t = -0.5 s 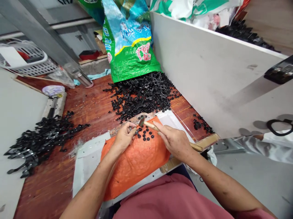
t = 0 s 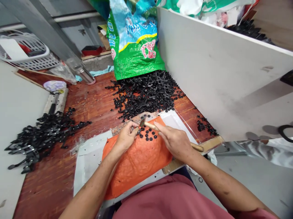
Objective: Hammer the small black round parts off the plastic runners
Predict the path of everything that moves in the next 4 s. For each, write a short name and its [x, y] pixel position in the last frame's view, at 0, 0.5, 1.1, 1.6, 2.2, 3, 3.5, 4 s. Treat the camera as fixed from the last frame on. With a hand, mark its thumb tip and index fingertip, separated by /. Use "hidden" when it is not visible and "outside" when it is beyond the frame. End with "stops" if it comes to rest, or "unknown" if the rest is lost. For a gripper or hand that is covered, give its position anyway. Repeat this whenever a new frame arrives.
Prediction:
small hammer with wooden handle: [161, 130] [162, 131] [163, 127] [174, 136] [170, 139] [170, 139] [173, 134] [158, 143]
black plastic runner: hidden hidden hidden hidden hidden [118, 99] [138, 135] [149, 150]
left hand: [140, 128]/[138, 128] [140, 128]/[138, 128] [138, 129]/[138, 129] [48, 113]/[47, 109] [128, 111]/[127, 113] [119, 95]/[117, 97] [131, 124]/[132, 124] [149, 142]/[152, 145]
right hand: [161, 133]/[154, 123] [160, 133]/[153, 122] [163, 132]/[157, 121] [174, 138]/[169, 139] [172, 141]/[166, 134] [172, 141]/[165, 134] [170, 141]/[166, 136] [151, 153]/[154, 151]

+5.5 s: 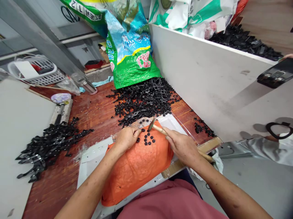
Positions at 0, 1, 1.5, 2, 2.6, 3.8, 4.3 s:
small hammer with wooden handle: [167, 134] [168, 133] [157, 138] [160, 142] [172, 145] [173, 142] [171, 142]
black plastic runner: [138, 137] [132, 137] [144, 150] [139, 145] [143, 145] stops
left hand: [139, 130]/[137, 138] [132, 134]/[133, 127] [132, 143]/[131, 143] [138, 140]/[141, 144] [142, 138]/[139, 146] stops
right hand: [169, 137]/[162, 127] [170, 136]/[164, 126] [150, 149]/[153, 147] [158, 150]/[157, 149] [173, 148]/[168, 142] [175, 147]/[168, 140] [173, 146]/[167, 139]

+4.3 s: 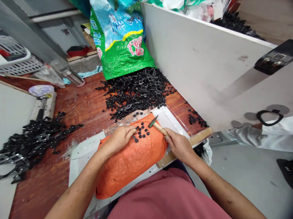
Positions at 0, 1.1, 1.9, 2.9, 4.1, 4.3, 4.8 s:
small hammer with wooden handle: [166, 134] [159, 132] [151, 131] [170, 153] [166, 146] [167, 148] [165, 150]
black plastic runner: [136, 136] [137, 138] [138, 138] [137, 152] [140, 154] stops
left hand: [136, 130]/[134, 137] [137, 131]/[135, 138] [124, 143]/[120, 137] [134, 146]/[135, 147] [138, 146]/[138, 145] stops
right hand: [167, 137]/[162, 131] [160, 135]/[151, 124] [145, 142]/[147, 141] [170, 157]/[165, 152] [165, 150]/[157, 138] [166, 150]/[157, 139] [162, 153]/[153, 141]

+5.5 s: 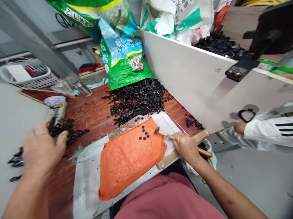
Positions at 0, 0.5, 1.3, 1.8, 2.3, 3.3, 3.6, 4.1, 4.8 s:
small hammer with wooden handle: [176, 140] [147, 157] [151, 145] [141, 134] [141, 154] [170, 163] [170, 163] [167, 155] [163, 158]
black plastic runner: [76, 127] [75, 120] stops
black plastic runner: hidden hidden [110, 115] [123, 147] [123, 166] [137, 163] stops
left hand: [69, 129]/[53, 121] [121, 120]/[123, 118] [107, 109]/[108, 112] [113, 138]/[116, 142] [110, 162]/[117, 163] [135, 159]/[132, 171] [137, 157]/[133, 168] [139, 158]/[135, 169] [138, 158]/[137, 167]
right hand: [173, 138]/[174, 140] [149, 154]/[150, 157] [148, 146]/[145, 146] [137, 143]/[135, 141] [137, 165]/[136, 164] [171, 166]/[164, 156] [171, 165]/[163, 155] [168, 159]/[161, 147] [163, 159]/[156, 149]

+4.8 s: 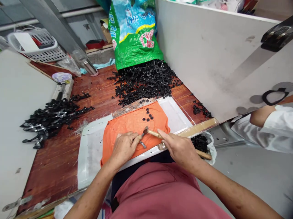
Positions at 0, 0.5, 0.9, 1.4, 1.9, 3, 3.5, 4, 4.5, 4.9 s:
small hammer with wooden handle: [167, 139] [170, 137] [170, 136] [169, 136] [166, 122] [156, 119] [155, 119] [156, 122] [165, 122] [159, 122]
black plastic runner: [141, 141] [132, 129] [134, 119] [136, 122] [138, 120] [131, 124] [142, 126] [149, 136] [144, 138] [150, 136]
left hand: [141, 137]/[139, 145] [133, 122]/[136, 125] [137, 116]/[136, 121] [138, 118]/[136, 124] [138, 120]/[138, 124] [133, 112]/[137, 116] [131, 125]/[131, 116] [146, 140]/[151, 128] [143, 122]/[144, 129] [148, 131]/[149, 134]
right hand: [167, 140]/[160, 130] [171, 137]/[165, 128] [171, 137]/[165, 128] [171, 137]/[165, 128] [165, 124]/[160, 115] [154, 124]/[152, 124] [149, 126]/[148, 127] [151, 129]/[151, 133] [159, 128]/[156, 124] [152, 129]/[152, 129]

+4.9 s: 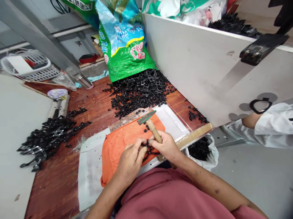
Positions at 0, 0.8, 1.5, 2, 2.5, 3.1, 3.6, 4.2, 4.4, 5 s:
small hammer with wooden handle: [156, 134] [150, 140] [172, 145] [172, 145] [172, 146] [172, 145] [164, 135] [161, 135] [169, 134] [174, 135]
black plastic runner: [147, 150] [143, 148] [143, 137] [144, 136] [144, 138] [144, 139] [142, 139] [141, 139] [134, 138] [81, 122]
left hand: [144, 145]/[146, 147] [139, 140]/[141, 139] [140, 127]/[139, 132] [140, 127]/[139, 131] [140, 128]/[140, 131] [140, 129]/[140, 131] [138, 128]/[139, 130] [138, 127]/[139, 130] [131, 128]/[132, 130] [81, 108]/[82, 107]
right hand: [148, 142]/[149, 141] [148, 147]/[149, 147] [173, 146]/[166, 140] [172, 147]/[166, 140] [173, 147]/[167, 140] [173, 147]/[167, 139] [162, 136]/[156, 127] [162, 136]/[156, 127] [170, 135]/[164, 126] [175, 135]/[169, 129]

